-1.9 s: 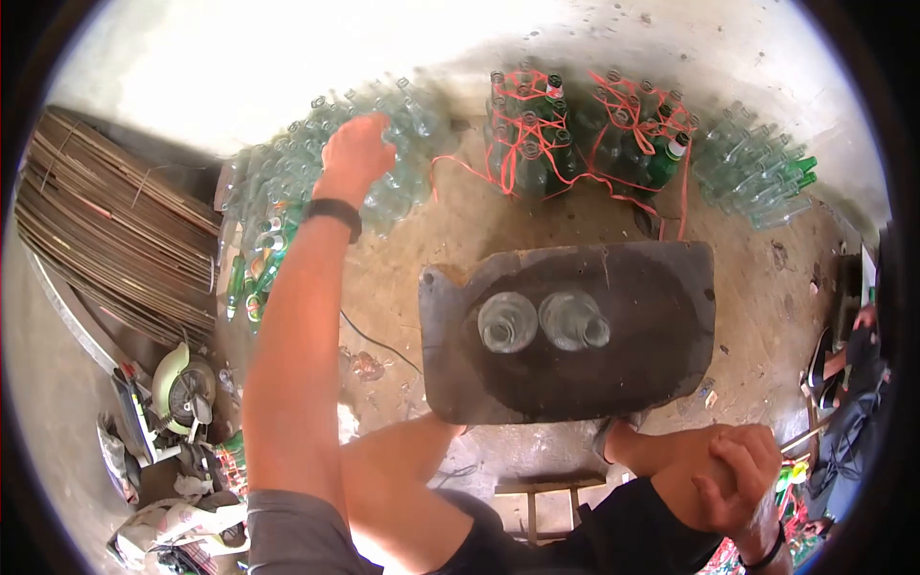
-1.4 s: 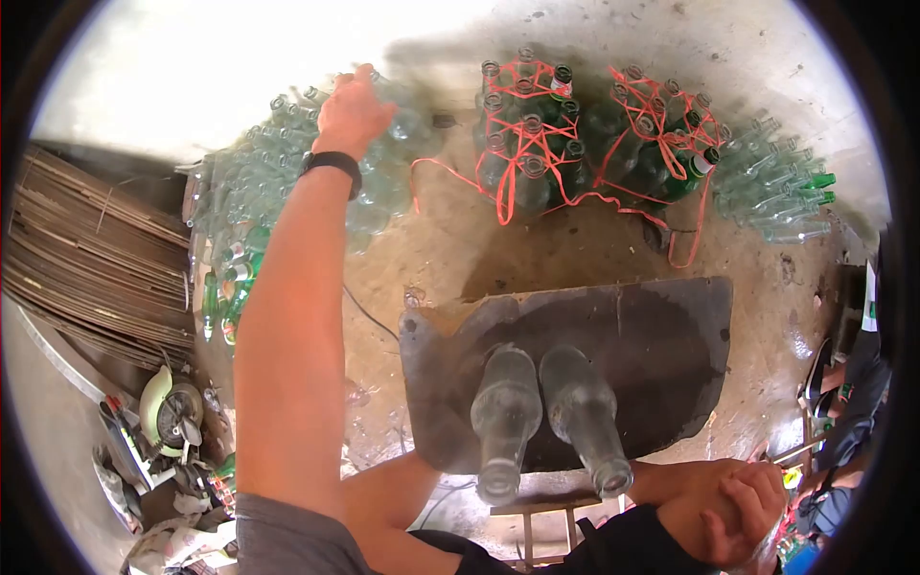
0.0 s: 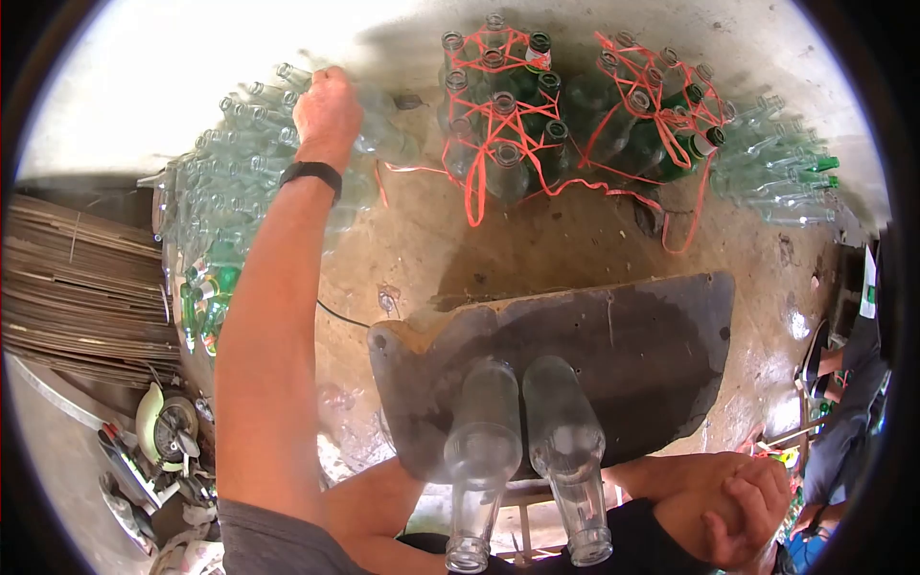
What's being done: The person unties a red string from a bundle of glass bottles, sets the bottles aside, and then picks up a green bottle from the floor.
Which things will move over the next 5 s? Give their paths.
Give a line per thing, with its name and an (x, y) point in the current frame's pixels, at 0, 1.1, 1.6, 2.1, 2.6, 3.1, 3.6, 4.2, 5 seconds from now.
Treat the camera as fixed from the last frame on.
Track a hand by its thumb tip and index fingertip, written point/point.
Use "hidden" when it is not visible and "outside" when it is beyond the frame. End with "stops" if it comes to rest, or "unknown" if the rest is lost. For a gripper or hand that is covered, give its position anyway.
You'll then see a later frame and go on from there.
clear glass bottle: (374, 132) (210, 410) outside outside outside outside outside outside (631, 534)
clear glass bottle: hidden (231, 431) outside outside outside outside outside outside outside
left hand: (343, 93)/(333, 84) (133, 367)/(102, 335) outside outside outside outside outside outside outside/(508, 573)
right hand: (720, 509)/(732, 474) (697, 570)/(716, 566) (698, 572)/(713, 567) outside outside (510, 574)/(513, 561) (538, 564)/(547, 557) (627, 510)/(659, 490) (648, 464)/(677, 428)

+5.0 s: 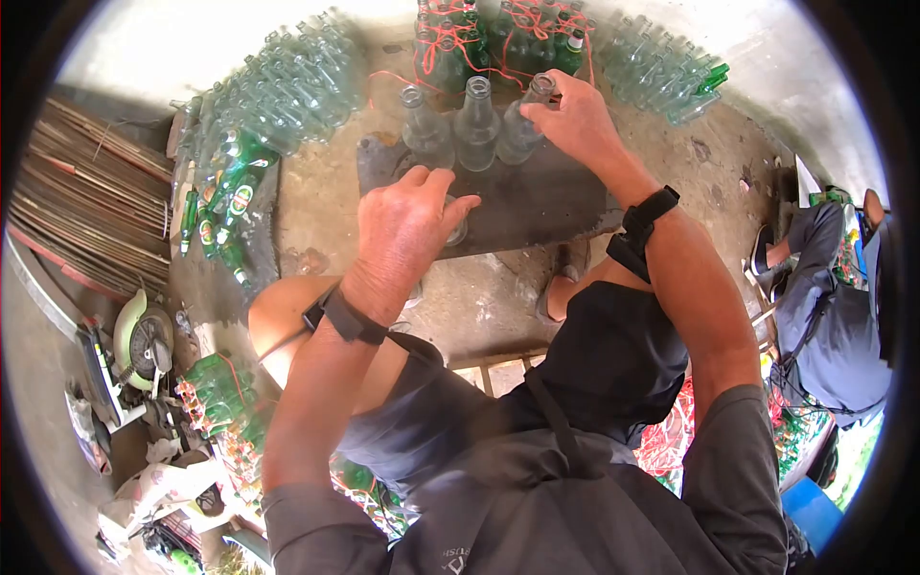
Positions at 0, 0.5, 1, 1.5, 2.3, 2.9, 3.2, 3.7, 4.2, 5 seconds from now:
clear glass bottle: (453, 224) (452, 220) (448, 219) (445, 215) (516, 201) (578, 144) (542, 166) (465, 181) (521, 167) (523, 166)
left hand: (466, 205)/(446, 183) (465, 204)/(441, 184) (457, 218)/(436, 193) (453, 214)/(435, 192) (499, 202)/(487, 174) (449, 146)/(445, 141) (419, 131)/(416, 126) (372, 124)/(370, 121) (373, 128)/(367, 128) (380, 131)/(377, 125)
right hand: (524, 107)/(537, 95) (525, 102)/(536, 92) (527, 114)/(540, 97) (496, 228)/(488, 192) (510, 209)/(515, 180) (577, 139)/(595, 123) (546, 165)/(555, 138) (465, 189)/(465, 160) (525, 165)/(529, 137) (528, 163)/(541, 138)

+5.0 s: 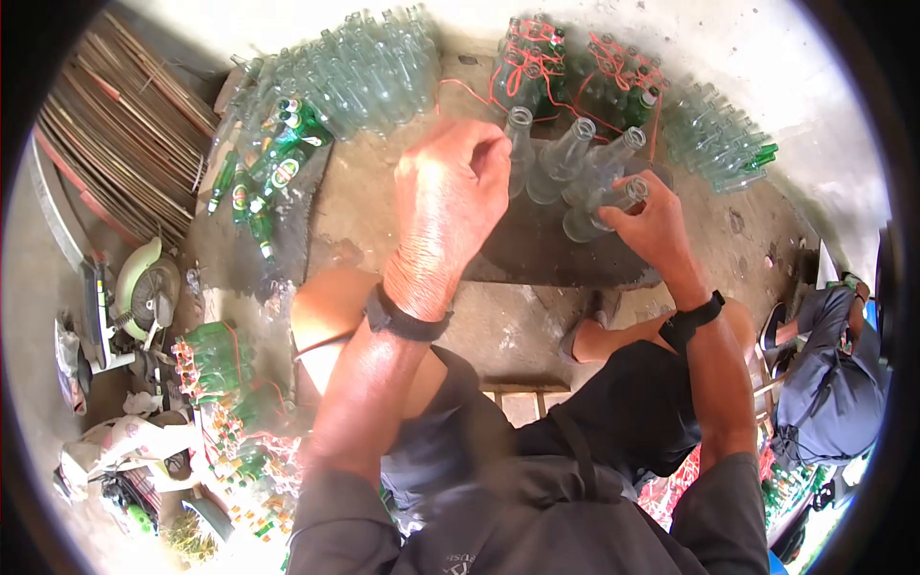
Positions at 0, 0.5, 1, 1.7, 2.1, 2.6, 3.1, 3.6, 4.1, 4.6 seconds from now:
clear glass bottle: hidden hidden hidden hidden hidden hidden (419, 86) (418, 89) (401, 88) (391, 94)
clear glass bottle: hidden hidden hidden hidden hidden hidden (404, 103) (409, 113) (392, 115) (378, 137)
left hand: (495, 145)/(494, 138) (447, 118)/(445, 110) (292, 80)/(293, 74) (384, 81)/(376, 57) (405, 71)/(386, 51) (413, 64)/(397, 54) (420, 70)/(405, 59) (419, 73)/(400, 67) (400, 65)/(381, 59) (382, 66)/(357, 45)
right hand: (606, 210)/(620, 189) (616, 216)/(630, 187) (699, 253)/(705, 210) (699, 320)/(712, 291) (699, 311)/(714, 293) (699, 310)/(711, 291) (694, 281)/(696, 270) (692, 307)/(709, 289) stops

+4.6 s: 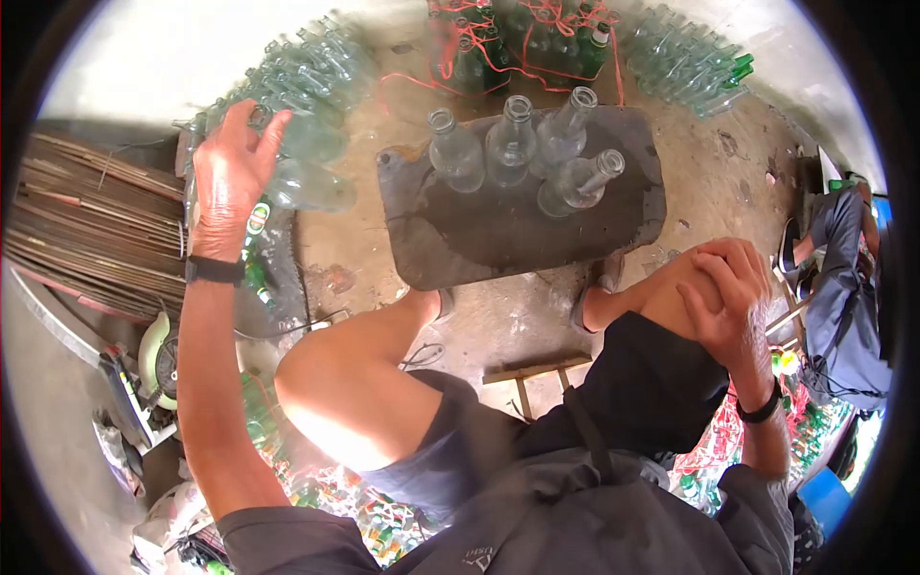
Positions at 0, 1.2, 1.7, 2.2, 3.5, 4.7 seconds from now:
clear glass bottle: (305, 138) (492, 216) (476, 235) (457, 220) (511, 212) (517, 198)
clear glass bottle: (308, 187) (459, 302) (475, 287) (483, 285) (457, 288) (457, 225)
left hand: (284, 115)/(253, 102) (493, 239)/(470, 220) (488, 238)/(477, 220) (479, 234)/(471, 208) (455, 278)/(433, 260) (462, 205)/(438, 190)
right hand: (691, 288)/(705, 263) (512, 279)/(494, 220) (496, 245)/(466, 205) (484, 245)/(460, 202) (515, 209)/(515, 179) (530, 192)/(525, 147)

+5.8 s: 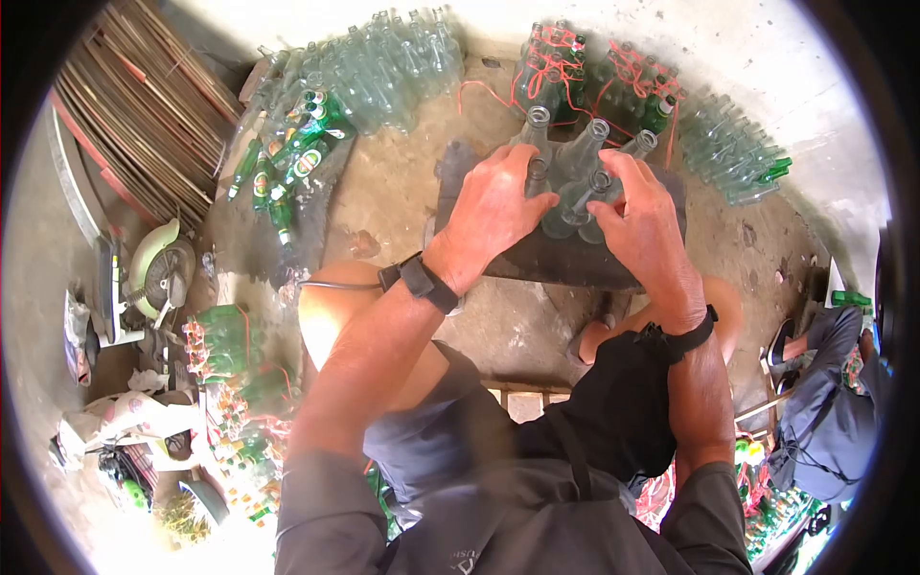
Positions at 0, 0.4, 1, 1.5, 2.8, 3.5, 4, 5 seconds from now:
clear glass bottle: hidden hidden hidden hidden (451, 57) (448, 64) (429, 67) (495, 226)
clear glass bottle: hidden hidden hidden hidden hidden (451, 88) (429, 99) (488, 293)
left hand: (548, 197)/(534, 154) (534, 208)/(524, 161) (450, 143)/(448, 109) (439, 61)/(423, 45) (446, 37)/(432, 29) (446, 50)/(434, 41) (426, 45)/(417, 32) (471, 212)/(470, 181)
right hand: (598, 205)/(604, 156) (604, 207)/(614, 157) (729, 298)/(738, 258) (702, 302)/(712, 277) (702, 248)/(714, 242) (706, 262)/(718, 255) (704, 300)/(714, 280) (603, 341)/(610, 305)

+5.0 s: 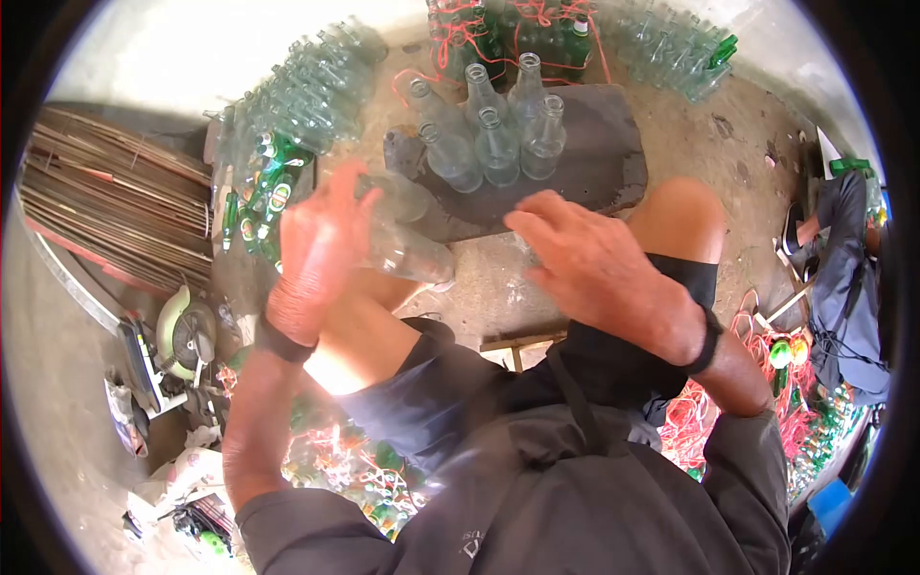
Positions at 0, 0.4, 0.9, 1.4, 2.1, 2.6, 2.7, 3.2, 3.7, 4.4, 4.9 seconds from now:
clear glass bottle: (395, 197) (464, 228) (517, 211) (550, 187) (549, 186) stops
clear glass bottle: (410, 256) (462, 281) (486, 257) (489, 213) (500, 208) (495, 199) (494, 198) (504, 191) (505, 184) (503, 192) (503, 192)
left hand: (372, 194)/(358, 170) (451, 237)/(447, 204) (489, 223)/(500, 186) (487, 173)/(485, 169) (516, 162)/(507, 154) (505, 193)/(478, 161) (502, 197)/(479, 170) (514, 186)/(495, 167) (518, 189)/(493, 159) (502, 212)/(476, 167) (319, 176)/(308, 152)
right hand: (537, 268)/(524, 230) (471, 248)/(448, 203) (510, 227)/(513, 191) (545, 195)/(552, 166) (542, 190)/(547, 160) (541, 191)/(547, 159) (541, 190)/(547, 159) (545, 189)/(551, 161) (548, 191)/(550, 156) (581, 193)/(589, 138) (689, 216)/(685, 187)

